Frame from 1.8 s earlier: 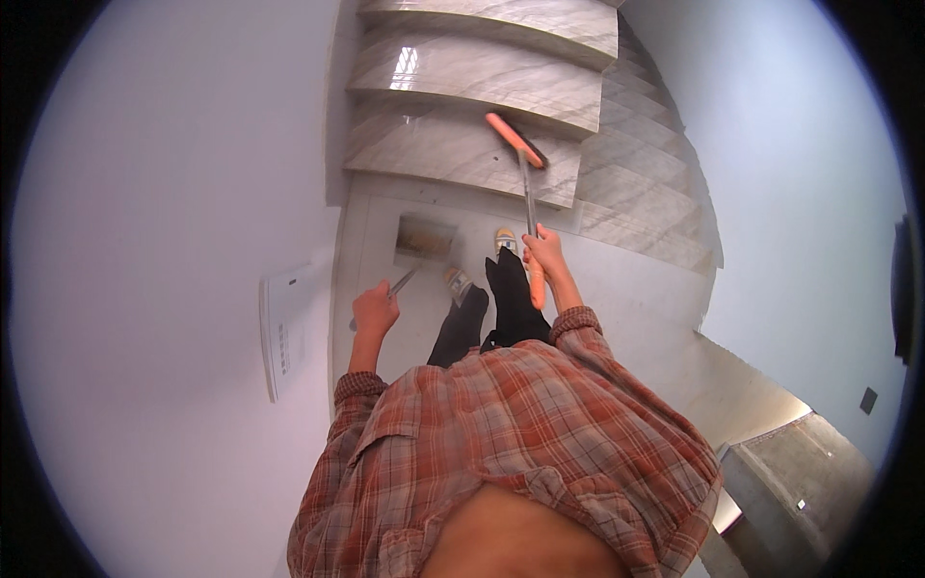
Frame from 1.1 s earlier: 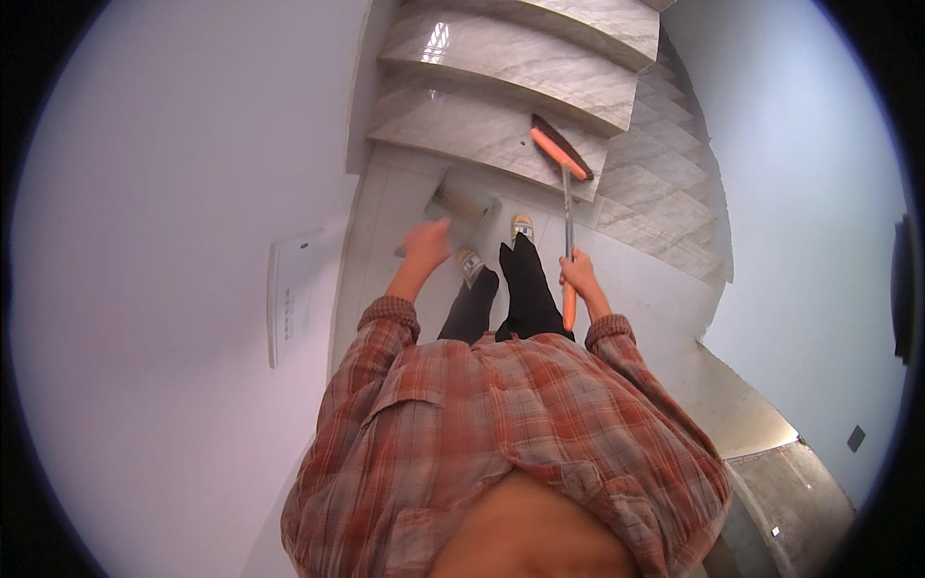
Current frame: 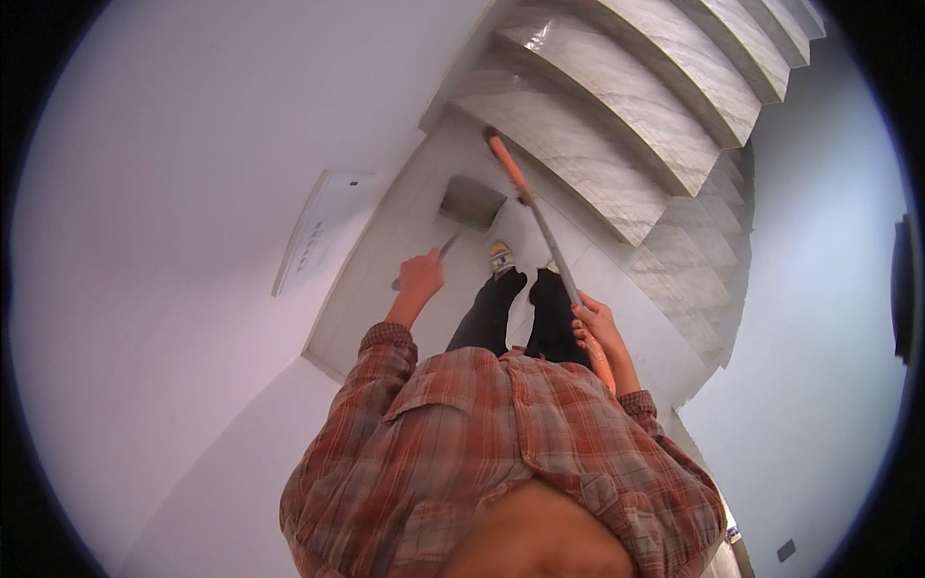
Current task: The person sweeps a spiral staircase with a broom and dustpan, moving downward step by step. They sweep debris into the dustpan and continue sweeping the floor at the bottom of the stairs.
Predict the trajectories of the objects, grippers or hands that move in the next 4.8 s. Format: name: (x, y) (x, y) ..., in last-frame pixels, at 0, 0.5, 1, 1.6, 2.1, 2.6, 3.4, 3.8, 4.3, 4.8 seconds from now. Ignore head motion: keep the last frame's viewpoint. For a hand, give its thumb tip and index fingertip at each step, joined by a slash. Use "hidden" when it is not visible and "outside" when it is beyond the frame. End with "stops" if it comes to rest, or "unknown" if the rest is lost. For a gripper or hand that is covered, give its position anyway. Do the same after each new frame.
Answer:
orange broom with metal handle: (546, 234) (509, 218) (568, 361) (546, 303) (588, 312) (596, 362) (632, 411) (701, 344) (710, 306) (688, 390)
gray long-handled dustpan: (471, 205) (433, 249) (450, 268) (475, 248) (495, 260) (527, 286) (627, 310) (628, 286) (625, 269) (628, 273)
left hand: (439, 265)/(433, 259) (381, 307)/(375, 305) (378, 306)/(373, 302) (396, 277)/(390, 271) (403, 278)/(400, 271) (448, 291)/(447, 284) (558, 318)/(561, 314) (567, 312)/(569, 307) (558, 313)/(559, 309) (566, 307)/(567, 303)
right hand: (576, 304)/(573, 292) (533, 250)/(533, 258) (569, 403)/(565, 407) (546, 354)/(537, 343) (577, 348)/(573, 335) (567, 383)/(566, 378) (601, 446)/(600, 442) (689, 388)/(697, 378) (717, 337)/(714, 333) (686, 455)/(691, 442)

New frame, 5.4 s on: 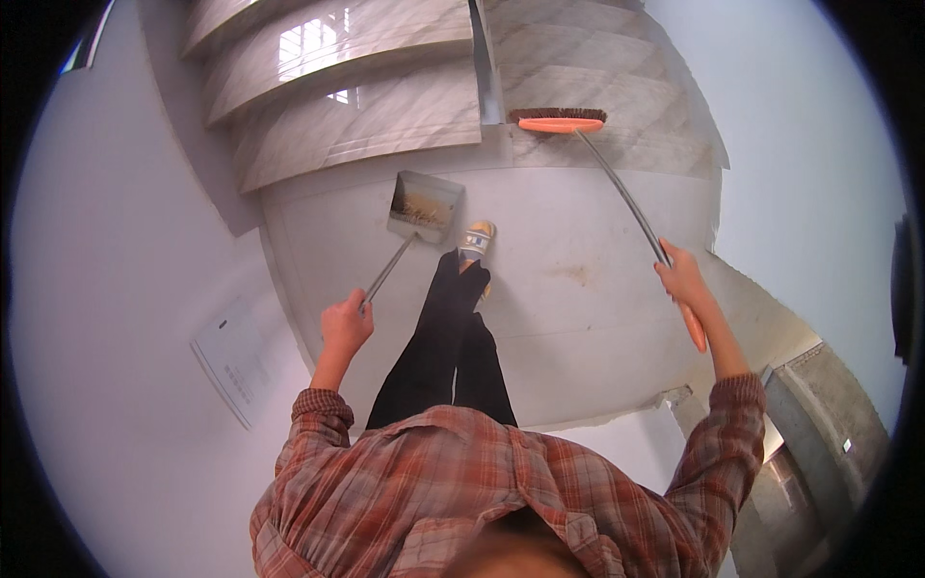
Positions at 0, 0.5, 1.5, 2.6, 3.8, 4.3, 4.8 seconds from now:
orange broom with metal handle: (622, 188) (598, 152) (594, 372) (576, 398) (607, 389) (616, 300) (641, 382)
gray long-handled dustpan: (425, 208) (417, 209) (445, 229) (441, 262) (483, 275) (577, 252) (645, 257)
left hand: (367, 305)/(361, 303) (369, 311)/(361, 308) (362, 292)/(357, 289) (378, 276)/(377, 272) (396, 287)/(390, 280) (482, 250)/(480, 240) (598, 225)/(599, 215)
right hand: (661, 268)/(663, 243) (643, 194)/(636, 183) (574, 444)/(583, 432) (551, 438)/(548, 435) (593, 408)/(590, 412) (606, 339)/(601, 343) (622, 404)/(618, 405)

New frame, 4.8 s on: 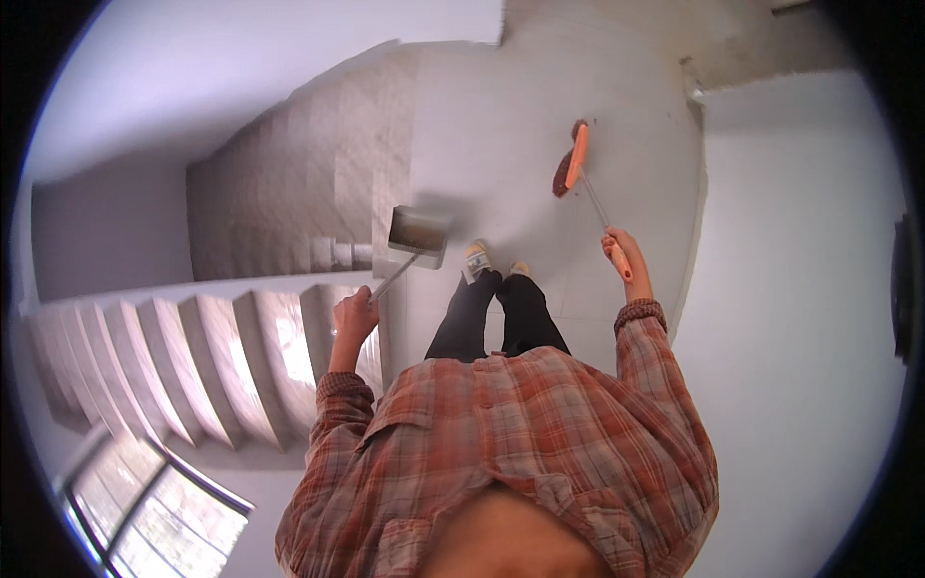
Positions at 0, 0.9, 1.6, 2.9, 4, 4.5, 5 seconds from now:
orange broom with metal handle: (594, 199) (559, 236) (580, 57) (651, 65) (620, 32) outside outside
gray long-handled dustpan: (418, 236) (488, 58) (501, 1) outside outside outside outside
left hand: (374, 301)/(367, 301) (397, 43)/(393, 39) outside outside outside outside outside
right hand: (611, 229)/(612, 234) (542, 234)/(532, 239) (570, 76)/(566, 77) (632, 72)/(631, 78) (607, 32)/(601, 34) outside outside

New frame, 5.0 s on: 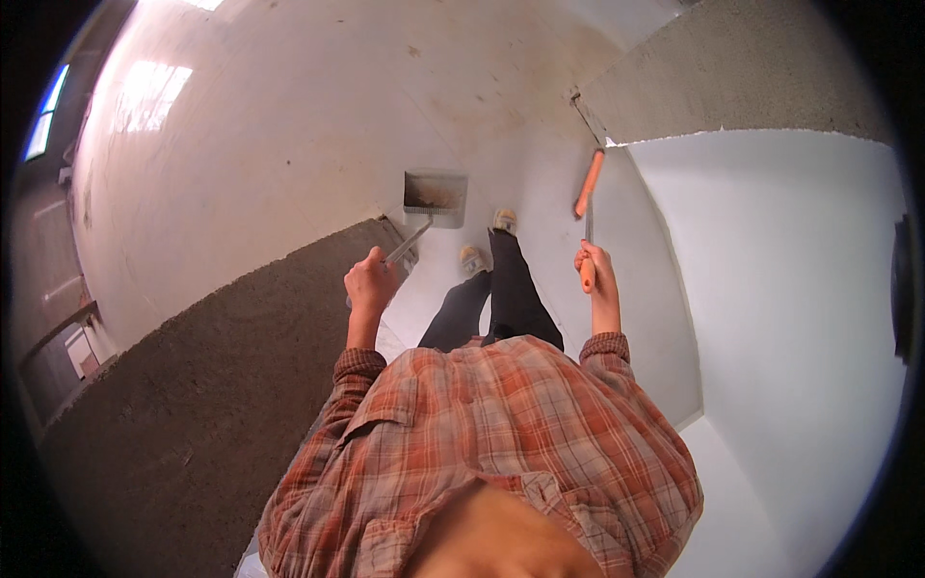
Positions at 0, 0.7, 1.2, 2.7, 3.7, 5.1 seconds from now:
orange broom with metal handle: (588, 220) (494, 67) (544, 107) outside outside outside
gray long-handled dustpan: (435, 198) (400, 160) (371, 129) stops
left hand: (390, 264)/(380, 263) (354, 180)/(344, 182) (327, 146)/(319, 151) (534, 6)/(525, 12) outside outside
right hand: (584, 241)/(586, 251) (517, 90)/(520, 97) (533, 119)/(538, 129) (517, 14)/(518, 21) outside outside

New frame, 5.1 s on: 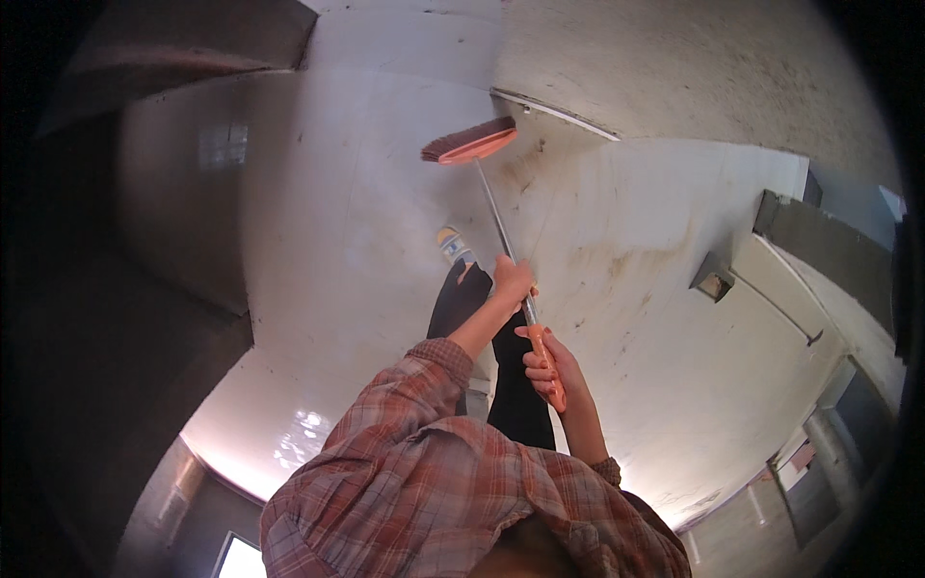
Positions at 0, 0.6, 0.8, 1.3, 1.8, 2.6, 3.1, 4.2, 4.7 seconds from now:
orange broom with metal handle: (497, 220) (504, 211) (495, 218) (576, 266) (600, 222) (534, 261) (613, 352) (596, 354) (587, 404)
left hand: (526, 263)/(515, 265) (527, 251)/(519, 255) (523, 261)/(515, 265) (583, 315)/(573, 315) (602, 260)/(591, 255) (546, 299)/(540, 299) (597, 391)/(589, 383) (565, 396)/(562, 383) (561, 432)/(557, 419)
right hand: (549, 330)/(522, 331) (550, 322)/(527, 325) (554, 331)/(532, 336) (591, 378)/(571, 377) (623, 317)/(604, 311) (577, 354)/(564, 343) (593, 438)/(588, 427) (557, 449)/(556, 431) (567, 464)/(564, 452)

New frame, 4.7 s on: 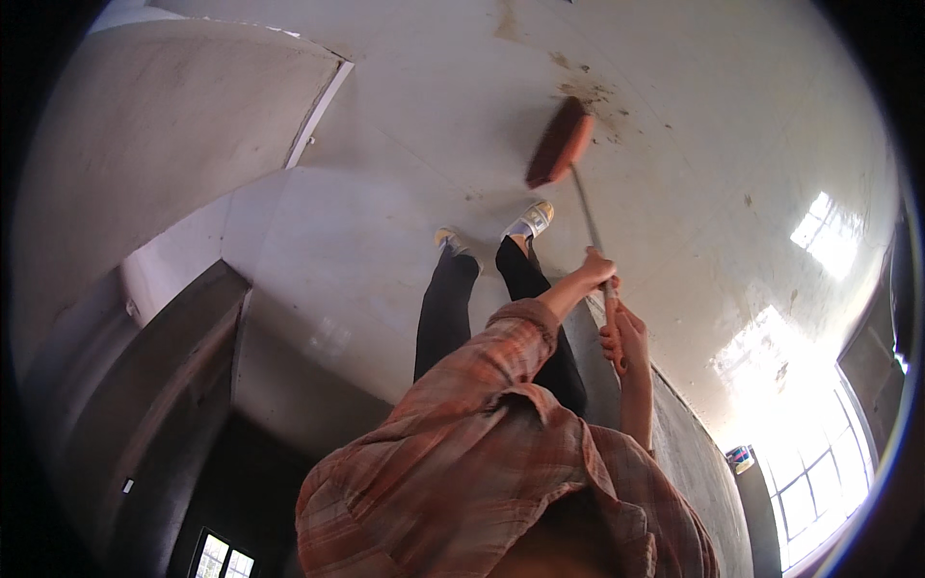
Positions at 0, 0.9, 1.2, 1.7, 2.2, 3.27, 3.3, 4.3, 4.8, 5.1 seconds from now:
orange broom with metal handle: (588, 220) (387, 99) (511, 70) outside (592, 81) (708, 166) (709, 161) (745, 74) outside outside
left hand: (614, 271)/(602, 260) (444, 112)/(436, 117) (559, 126)/(538, 123) (504, 24)/(483, 28) (617, 148)/(600, 139) (697, 223)/(686, 212) (701, 223)/(690, 212) unknown
right hand: (617, 310)/(612, 297) (457, 119)/(447, 125) (560, 134)/(550, 135) (520, 24)/(506, 32) (631, 160)/(617, 159) (727, 252)/(718, 241) (729, 254)/(721, 242) (778, 153)/(760, 156) (778, 46)/(760, 62) unknown

